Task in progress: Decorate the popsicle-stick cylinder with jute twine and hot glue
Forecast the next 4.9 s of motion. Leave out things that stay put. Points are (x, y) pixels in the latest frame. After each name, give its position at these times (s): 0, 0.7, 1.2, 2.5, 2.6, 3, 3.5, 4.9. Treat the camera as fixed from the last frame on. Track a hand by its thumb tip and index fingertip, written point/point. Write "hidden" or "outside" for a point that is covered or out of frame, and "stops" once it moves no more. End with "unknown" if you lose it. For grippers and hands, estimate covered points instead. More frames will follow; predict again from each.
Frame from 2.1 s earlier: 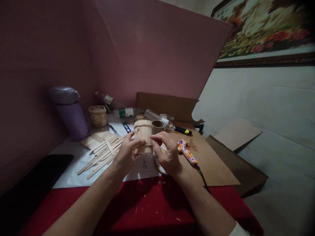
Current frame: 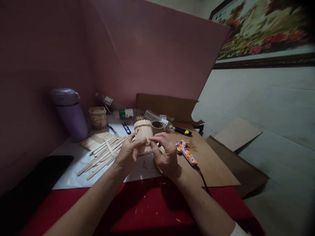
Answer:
popsicle-stick cylinder with twine: (143, 136) (144, 137) (129, 129) (136, 127) (140, 130) (147, 136) (150, 138) (150, 137)
floral hot glue gun: (186, 151) (186, 151) (186, 151) (183, 149) (185, 148) (193, 140) (177, 147) (175, 146)
small cut wooden piece: (148, 140) (152, 139) (144, 158) (144, 163) (144, 163) (144, 163) hidden hidden
left hand: (149, 138)/(145, 131) (148, 138)/(144, 132) (131, 129)/(129, 126) (135, 126)/(138, 123) (139, 129)/(142, 128) (147, 136)/(148, 133) (150, 141)/(152, 134) (149, 141)/(150, 136)
right hand: (153, 143)/(148, 140) (152, 138)/(153, 138) (147, 156)/(141, 158) (182, 151)/(184, 151) (184, 148)/(184, 151) (186, 150)/(188, 161) (173, 157)/(178, 172) (170, 156)/(177, 169)

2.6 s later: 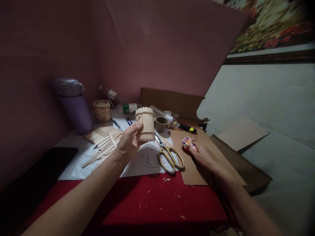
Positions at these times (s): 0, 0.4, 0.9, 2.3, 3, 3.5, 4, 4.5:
popsicle-stick cylinder with twine: (145, 125) (153, 131) stops
floral hot glue gun: (189, 145) (201, 137) (185, 143) stops
left hand: (144, 124)/(147, 122) (152, 131)/(154, 128) (156, 136)/(158, 129) (155, 136)/(156, 131) (156, 136)/(154, 131) (154, 136)/(156, 131) (153, 134)/(156, 130) (152, 134)/(156, 129)
right hand: (189, 145)/(188, 148) (194, 147)/(196, 158) (181, 154)/(185, 169) (177, 152)/(184, 166) stops

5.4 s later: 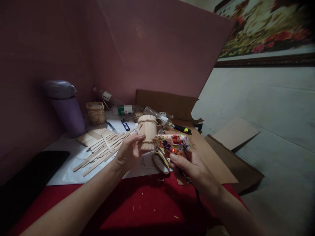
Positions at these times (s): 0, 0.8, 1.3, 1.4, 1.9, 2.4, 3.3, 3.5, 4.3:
popsicle-stick cylinder with twine: (148, 132) (149, 134) (148, 134) (147, 132) (132, 120) (125, 121) (144, 134) stops
floral hot glue gun: (175, 143) (174, 143) (195, 133) (193, 133) (191, 144) (189, 156) stops
small cut wooden piece: hidden hidden hidden (142, 160) (142, 160) (144, 152) (148, 133) (146, 134) (145, 135)
left hand: (146, 135)/(150, 131) (149, 137)/(149, 133) (147, 136)/(150, 132) (145, 135)/(148, 130) (130, 123)/(133, 116) (122, 121)/(126, 116) (143, 133)/(149, 130) stops
right hand: (170, 154)/(176, 169) (168, 153)/(176, 167) (188, 141)/(182, 147) (186, 141)/(186, 145) (169, 149)/(168, 152) (140, 160)/(136, 161) (148, 133)/(150, 134) (147, 133)/(149, 135) (145, 134)/(147, 136)

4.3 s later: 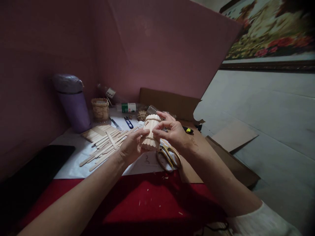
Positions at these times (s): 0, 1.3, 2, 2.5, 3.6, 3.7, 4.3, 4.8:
left hand: (151, 131)/(156, 129) (151, 131)/(154, 127) (155, 130)/(155, 125) (156, 132)/(155, 125) (156, 132)/(157, 123) (157, 131)/(156, 123) (156, 132)/(156, 124) (153, 132)/(155, 129)
right hand: (152, 131)/(154, 133) (155, 141)/(152, 136) (158, 154)/(156, 138) (154, 155)/(153, 138) (158, 160)/(156, 137) (159, 160)/(157, 137) (169, 157)/(161, 136) (170, 158)/(161, 141)

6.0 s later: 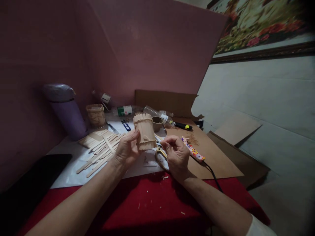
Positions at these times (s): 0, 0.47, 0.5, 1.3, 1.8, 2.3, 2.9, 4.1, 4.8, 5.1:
popsicle-stick cylinder with twine: (145, 132) (143, 131) (143, 132) (148, 134) (148, 134) (146, 134) (138, 129) (148, 141) (148, 147) (148, 147)
small cut wooden piece: (145, 139) (144, 137) (144, 138) hidden hidden hidden (141, 136) hidden (153, 143) (153, 143)
left hand: (142, 130)/(145, 125) (140, 129)/(144, 126) (140, 129)/(144, 126) (150, 134)/(148, 129) (150, 134)/(148, 129) (145, 132)/(146, 127) (137, 128)/(138, 125) (118, 122)/(111, 122) (125, 126)/(122, 123) (132, 131)/(131, 136)
right hand: (162, 141)/(164, 144) (204, 126)/(196, 135) (200, 126)/(192, 136) (158, 146)/(156, 147) (158, 145)/(157, 147) (170, 139)/(169, 140) (170, 142)/(169, 148) (148, 150)/(159, 132) (167, 136)/(168, 133) (167, 141)/(166, 145)

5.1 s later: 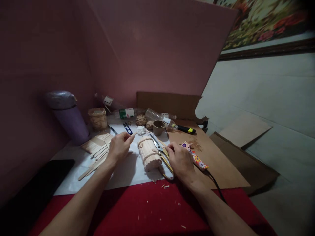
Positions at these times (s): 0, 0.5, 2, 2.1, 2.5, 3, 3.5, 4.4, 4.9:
popsicle stick with cut tip: hidden (128, 143) (129, 140) (129, 141) (128, 143) (138, 144) (144, 147) (131, 132) (125, 129)
left hand: (133, 137)/(132, 142) (120, 150)/(124, 150) (130, 140)/(128, 141) (134, 139)/(131, 135) (135, 135)/(131, 136) (137, 133)/(134, 137) (145, 136)/(139, 140) (137, 127)/(137, 134) (128, 126)/(130, 130)
right hand: (168, 147)/(167, 151) (164, 147)/(165, 152) (164, 147)/(162, 153) (163, 148)/(162, 155) (157, 155)/(155, 161) (157, 155)/(153, 161) (161, 155)/(156, 156) (167, 151)/(170, 155) (168, 162)/(166, 156)

